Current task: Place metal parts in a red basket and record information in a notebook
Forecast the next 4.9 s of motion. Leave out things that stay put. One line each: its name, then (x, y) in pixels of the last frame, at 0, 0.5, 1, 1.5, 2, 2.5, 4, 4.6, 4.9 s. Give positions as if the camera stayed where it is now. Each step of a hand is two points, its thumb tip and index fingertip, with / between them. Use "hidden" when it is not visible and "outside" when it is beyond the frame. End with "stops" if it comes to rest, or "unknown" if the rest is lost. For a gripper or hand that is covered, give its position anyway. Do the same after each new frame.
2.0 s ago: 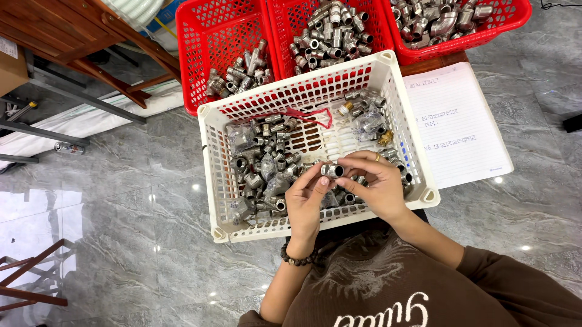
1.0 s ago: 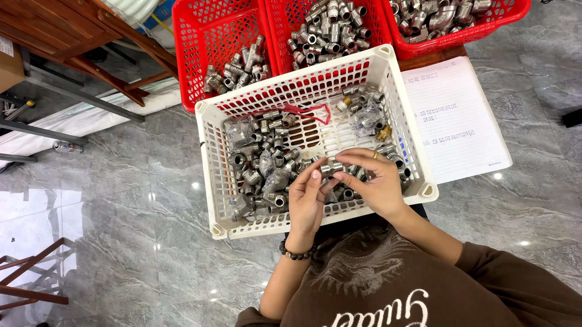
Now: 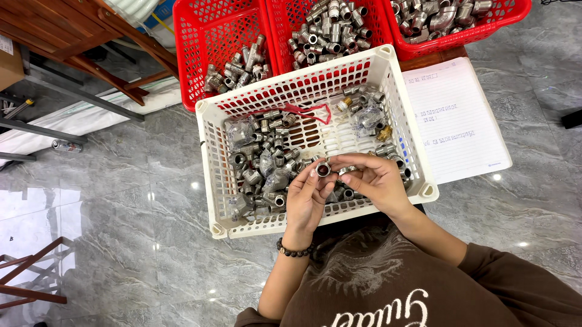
silver threaded straight fitting: (323, 170) (330, 170) (362, 27) (362, 16) hidden hidden hidden hidden hidden
blue ballpoint pen: hidden hidden hidden hidden hidden (411, 115) (481, 132) (439, 140) hidden
left hand: (314, 172)/(321, 161) (320, 175)/(318, 164) (332, 191)/(336, 185) stops
right hand: (338, 177)/(335, 157) (335, 177)/(335, 158) (363, 34)/(366, 21) (361, 23)/(360, 3) (389, 133)/(393, 123) (409, 142)/(403, 130) (437, 115)/(446, 126) (415, 124)/(420, 117) (409, 126)/(404, 125)

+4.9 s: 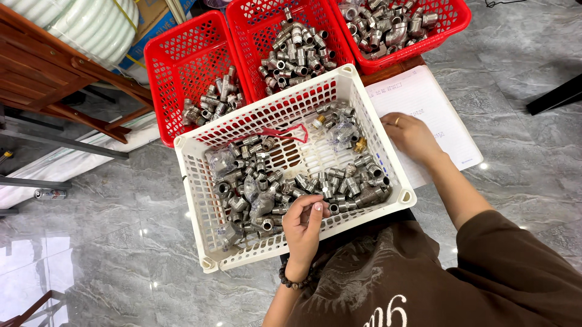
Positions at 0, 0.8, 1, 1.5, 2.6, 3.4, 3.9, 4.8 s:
brass threaded fitting: (360, 144) (351, 149) (347, 151) (340, 155) (321, 189) stops
left hand: (317, 202)/(322, 197) (317, 203)/(323, 197) (317, 202)/(324, 197) (320, 203)/(325, 198) (312, 195)/(313, 181) (312, 196)/(303, 184) (321, 197)/(310, 188) (305, 192)/(313, 190)
right hand: (384, 130)/(379, 130) (352, 152)/(352, 156) (351, 150)/(352, 154) (339, 165)/(337, 154) (322, 199)/(326, 177) (323, 190)/(320, 174) (323, 191)/(313, 177) (326, 190)/(327, 180)

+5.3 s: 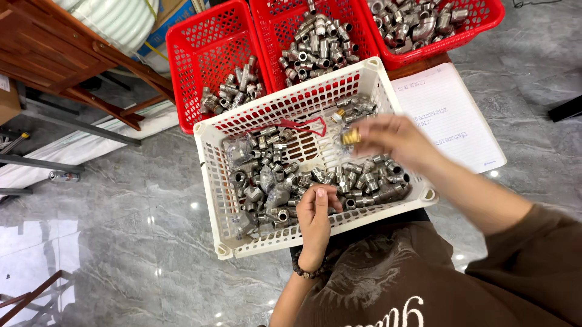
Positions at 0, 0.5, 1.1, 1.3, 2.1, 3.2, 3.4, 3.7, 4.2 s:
brass threaded fitting: (351, 136) (348, 26) (325, 10) stops
blue ballpoint pen: hidden hidden hidden hidden hidden (444, 133) (430, 132) (474, 134) (477, 129)
left hand: (317, 187)/(334, 191) (317, 191)/(330, 195) (320, 193)/(332, 197) (321, 194)/(334, 199) (325, 192)/(339, 198) stops
right hand: (354, 132)/(348, 129) (346, 20)/(354, 27) (374, 46)/(371, 49) (399, 98)/(391, 92) (391, 147)/(393, 135) (440, 107)/(423, 102) (430, 117)/(428, 99) (443, 110)/(433, 116) (434, 115)/(443, 127)

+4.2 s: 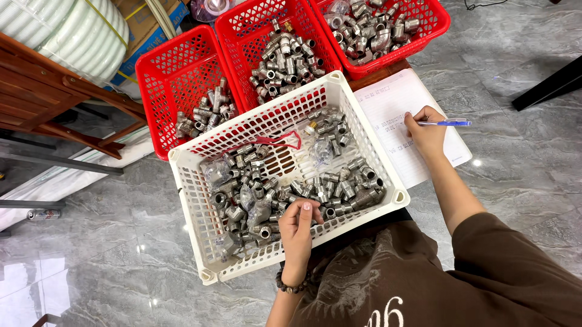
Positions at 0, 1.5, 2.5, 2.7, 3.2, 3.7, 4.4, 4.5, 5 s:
blue ballpoint pen: (442, 124) (390, 142) hidden hidden hidden hidden hidden hidden hidden
silver threaded straight fitting: hidden hidden hidden hidden (321, 178) (310, 185) (311, 192) (311, 193) (309, 186)
left hand: (307, 202)/(319, 206) (303, 201)/(317, 205) (304, 201)/(317, 204) (304, 200)/(317, 204) (304, 200)/(316, 197) (299, 197)/(297, 182) (300, 196)/(302, 181) (301, 195)/(303, 180) (301, 198)/(295, 185)
right hand: (402, 114)/(411, 125) (377, 121)/(367, 115) (349, 162)/(350, 165) (348, 161)/(348, 163) (329, 185)/(324, 167) (315, 192)/(313, 174) (307, 203)/(307, 191) (308, 201)/(307, 190) (317, 188)/(314, 174)

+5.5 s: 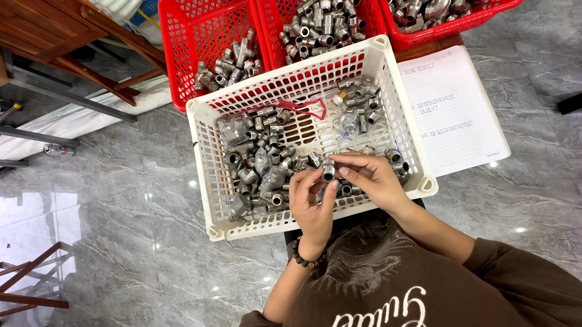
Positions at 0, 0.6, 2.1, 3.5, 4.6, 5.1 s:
silver threaded straight fitting: (328, 170) (331, 164) (334, 0) hidden hidden hidden
left hand: (331, 180)/(318, 169) (333, 179)/(324, 167) (323, 184)/(324, 176) (321, 182)/(327, 179) (328, 182)/(334, 180) (329, 182)/(334, 179)
right hand: (339, 169)/(330, 156) (335, 179)/(333, 151) outside (394, 12)/(386, 12) (395, 140)/(399, 135) (399, 135)/(402, 132)

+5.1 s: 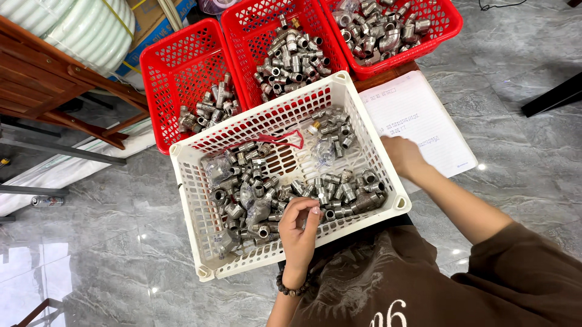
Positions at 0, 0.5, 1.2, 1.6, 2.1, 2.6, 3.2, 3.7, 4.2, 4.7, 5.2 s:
blue ballpoint pen: hidden (415, 129) (447, 131) (451, 136) (443, 138) (397, 149) hidden hidden hidden hidden hidden
silver elbow fitting: hidden hidden hidden hidden hidden hidden hidden hidden (282, 190) (311, 183) (306, 196)
left hand: (313, 207)/(319, 204) (316, 205)/(320, 202) (315, 204)/(320, 201) (316, 205)/(321, 202) (315, 204)/(319, 202) (314, 204)/(319, 201) (252, 204)/(252, 193) (241, 216)/(232, 202) (277, 200)/(272, 190) (304, 195)/(299, 181) (294, 199)/(296, 181)
right hand: (379, 153)/(381, 150) (418, 121)/(451, 94) (435, 113)/(427, 115) (408, 125)/(415, 131) (409, 128)/(413, 133) (388, 133)/(381, 127) (396, 133)/(386, 130) (340, 196)/(330, 196) (299, 203)/(292, 175) (313, 194)/(316, 162) (304, 208)/(305, 199)

